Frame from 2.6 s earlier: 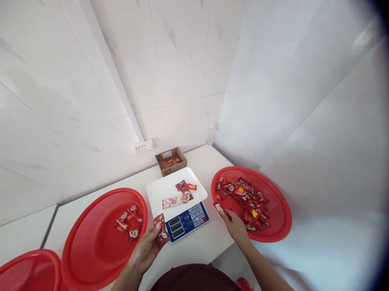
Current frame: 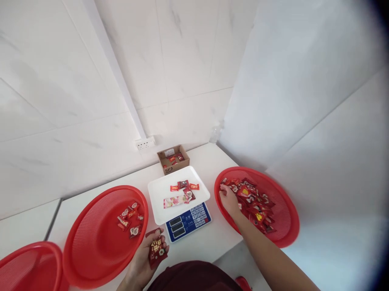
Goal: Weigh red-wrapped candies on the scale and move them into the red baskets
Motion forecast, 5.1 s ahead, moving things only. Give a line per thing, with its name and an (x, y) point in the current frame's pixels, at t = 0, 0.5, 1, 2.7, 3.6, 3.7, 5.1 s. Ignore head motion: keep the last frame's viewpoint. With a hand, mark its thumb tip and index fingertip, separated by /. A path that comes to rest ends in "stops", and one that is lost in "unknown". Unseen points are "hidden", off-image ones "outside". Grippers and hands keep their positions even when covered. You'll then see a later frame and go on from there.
dark red packet with gold lettering: (157, 247) (164, 243) (164, 246) stops
left hand: (161, 233)/(162, 230) (168, 229)/(169, 226) (168, 231)/(168, 227) (168, 232)/(169, 229) (168, 234)/(169, 232) (168, 234)/(168, 232) (167, 240)/(168, 238)
right hand: (222, 192)/(220, 185) (241, 208)/(242, 208) (249, 203)/(249, 205) unknown

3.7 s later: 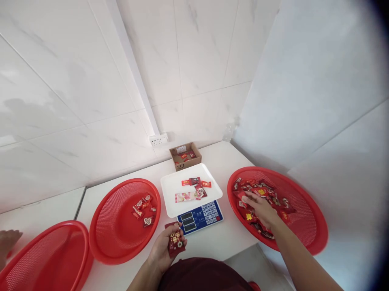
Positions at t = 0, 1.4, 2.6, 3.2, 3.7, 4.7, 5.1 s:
dark red packet with gold lettering: (176, 241) (175, 239) (200, 223) (200, 225) (201, 230) (177, 233) (177, 231)
long pink and white candy: (185, 196) (185, 196) (185, 196) (185, 196) (185, 196) (182, 196) (183, 189)
left hand: (179, 225)/(179, 224) (178, 231)/(179, 229) (198, 222)/(195, 222) (198, 221)/(198, 225) (200, 222)/(201, 229) (176, 229)/(179, 234) (177, 226)/(179, 230)
right hand: (243, 197)/(241, 191) (253, 199)/(254, 194) (203, 213)/(206, 225) (204, 216)/(206, 228) (203, 220)/(207, 233) (188, 207)/(185, 197) (190, 197)/(189, 190)

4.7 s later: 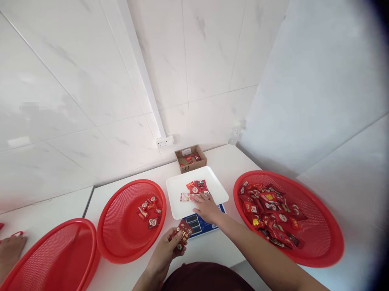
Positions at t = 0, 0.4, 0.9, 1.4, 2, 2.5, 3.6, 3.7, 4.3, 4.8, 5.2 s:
dark red packet with gold lettering: (183, 234) (183, 232) (183, 231) (183, 232) (185, 233) (190, 230) (195, 238) (193, 237) (187, 234) (177, 238) (180, 237)
small orange-red candy: (190, 185) (190, 185) (190, 185) (190, 185) (190, 185) (190, 185) (190, 185) (190, 185) (190, 185) (192, 181) (204, 176)
left hand: (183, 230)/(184, 235) (183, 227)/(185, 232) (183, 227)/(185, 232) (182, 227)/(184, 233) (184, 228)/(187, 234) (192, 234)/(191, 234) (201, 240)/(196, 238) (199, 239)/(195, 237) (192, 236)/(190, 234) (184, 239)/(180, 237) (186, 238)/(183, 237)
right hand: (193, 209)/(190, 200) (195, 199)/(194, 192) (197, 198)/(194, 193) (204, 191)/(202, 185) (194, 201)/(191, 196) (192, 218)/(189, 216) (259, 212)/(255, 205) (259, 208)/(256, 206) (204, 192)/(201, 187) (192, 186)/(189, 184) (207, 179)/(204, 175)

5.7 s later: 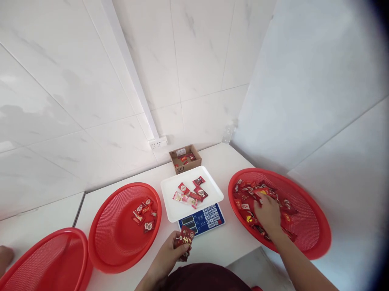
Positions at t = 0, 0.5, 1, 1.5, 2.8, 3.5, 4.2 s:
dark red packet with gold lettering: (185, 241) (181, 245) (179, 241) (178, 239) (192, 238) stops
narrow red stick candy: (195, 196) (194, 196) (192, 188) stops
left hand: (190, 243)/(187, 241) (186, 247)/(184, 243) (184, 243)/(182, 240) (184, 242)/(182, 240) (199, 239)/(195, 237) stops
right hand: (254, 200)/(253, 192) (197, 199)/(194, 195) (197, 186)/(195, 184) (203, 186)/(198, 182) (240, 201)/(237, 194) (242, 193)/(242, 188) (243, 191)/(242, 188)

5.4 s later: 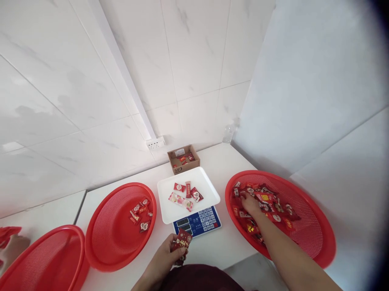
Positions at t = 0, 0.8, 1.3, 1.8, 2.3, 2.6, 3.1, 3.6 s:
dark red packet with gold lettering: (181, 244) (182, 244) (182, 245) (178, 249) (179, 248) (182, 253) stops
small red and white candy: hidden hidden (252, 195) (199, 199) (193, 201) stops
left hand: (187, 247)/(183, 243) (187, 248)/(184, 244) (186, 249)/(184, 245) (183, 252)/(181, 247) (181, 250)/(182, 247) (186, 253)/(186, 252) (179, 241)/(184, 255) (178, 240)/(187, 254)
right hand: (242, 196)/(241, 194) (241, 198)/(241, 196) (247, 194)/(246, 192) (199, 202)/(196, 197) (191, 228)/(193, 235) (182, 248)/(186, 260) (182, 243)/(183, 257) (183, 241)/(185, 258)

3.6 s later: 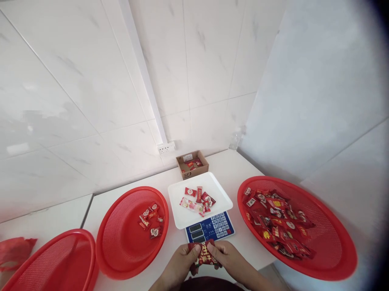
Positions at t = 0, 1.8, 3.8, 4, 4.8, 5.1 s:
dark red packet with gold lettering: (205, 254) hidden hidden hidden (203, 244) (201, 246)
right hand: (207, 243)/(208, 262) (268, 211)/(263, 206) (288, 221)/(286, 223) unknown

